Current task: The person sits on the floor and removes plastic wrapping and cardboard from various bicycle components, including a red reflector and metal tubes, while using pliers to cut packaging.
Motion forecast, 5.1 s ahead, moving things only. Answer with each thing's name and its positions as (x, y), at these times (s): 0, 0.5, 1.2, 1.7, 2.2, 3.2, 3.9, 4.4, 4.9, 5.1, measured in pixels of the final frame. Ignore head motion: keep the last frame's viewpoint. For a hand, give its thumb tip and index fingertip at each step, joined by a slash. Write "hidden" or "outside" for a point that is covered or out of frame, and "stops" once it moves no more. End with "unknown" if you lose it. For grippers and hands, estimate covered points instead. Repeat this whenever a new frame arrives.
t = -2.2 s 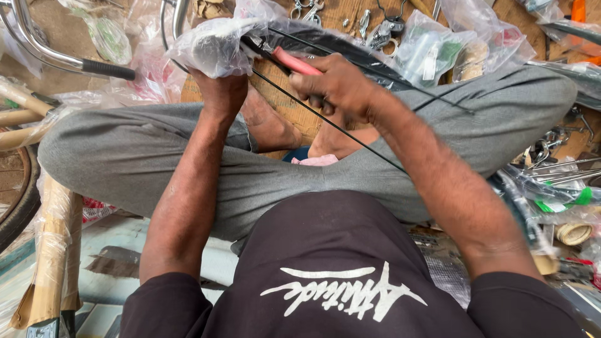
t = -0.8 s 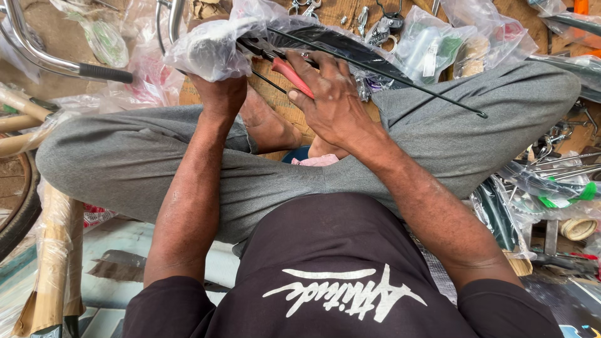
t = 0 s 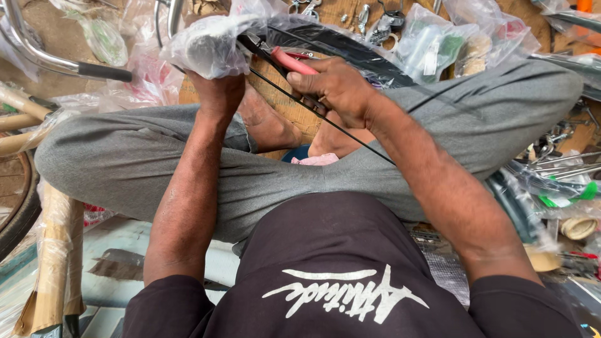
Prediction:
plastic-wrapped bicycle mudguard with stays and reflector: (343, 47) (343, 56) (345, 58) (349, 53) (351, 50) (354, 60) (349, 60) (349, 60) (355, 60) (351, 64)
red-handled pliers: (282, 59) (280, 74) (275, 78) (297, 71) (291, 65) (299, 70) (289, 78) (291, 80) (298, 73) (299, 86)
left hand: (236, 53)/(225, 32) (237, 57)/(226, 35) (237, 53)/(221, 31) (244, 53)/(236, 34) (242, 51)/(232, 30) (249, 58)/(243, 36) (244, 58)/(241, 35) (247, 57)/(240, 38) (244, 57)/(241, 38) (251, 55)/(242, 35)
right hand: (286, 88)/(289, 65) (281, 100)/(283, 57) (284, 101)/(288, 51) (300, 96)/(300, 65) (293, 97)/(294, 49) (300, 95)/(307, 96) (286, 109)/(293, 64) (288, 104)/(298, 67) (292, 92)/(293, 55) (300, 100)/(294, 102)

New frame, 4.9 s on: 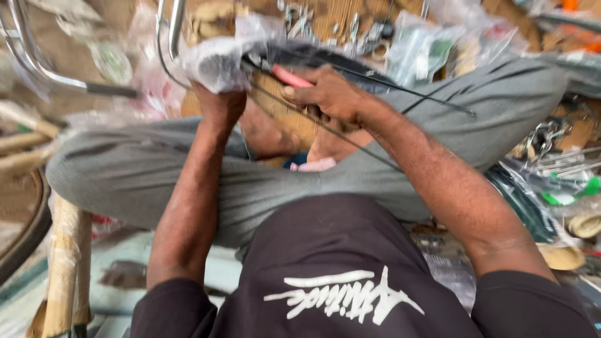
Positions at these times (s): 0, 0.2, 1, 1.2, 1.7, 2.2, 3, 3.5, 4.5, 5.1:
plastic-wrapped bicycle mudguard with stays and reflector: (343, 64) (339, 68) (342, 123) (349, 72) outside outside (320, 3) (297, 123) (312, 141) (313, 143)
red-handled pliers: (282, 74) (287, 85) (447, 63) (437, 34) outside (385, 20) stops
small screwdriver: hidden hidden hidden hidden hidden hidden hidden (343, 192) (338, 226) (333, 229)
left hand: (238, 70)/(233, 52) (243, 67)/(234, 48) (270, 128)/(238, 47) (235, 121)/(181, 44) (244, 18)/outside (255, 16)/outside (322, 134)/(318, 95) (304, 226)/(302, 213) (314, 243)/(311, 231) (311, 247)/(310, 234)
right hand: (284, 97)/(283, 63) (292, 105)/(288, 108) (453, 101)/(452, 55) (482, 20)/outside outside (335, 29)/(329, 22) (328, 105)/(318, 98) (371, 182)/(369, 175) (355, 244)/(347, 233) (354, 255)/(341, 237)

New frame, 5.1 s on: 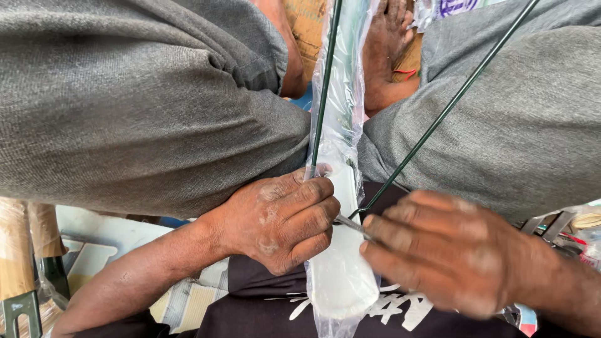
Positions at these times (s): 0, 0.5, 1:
plastic-wrapped bicycle mudguard with stays and reflector: (342, 89) (337, 73) outside
small screwdriver: (359, 228) (355, 236) (413, 51)
left hand: (319, 242)/(321, 227) (327, 251)/(358, 216) (294, 149)/(287, 95)
right hand: (384, 271)/(372, 246) (369, 260)/(358, 247) (406, 58)/(407, 43)

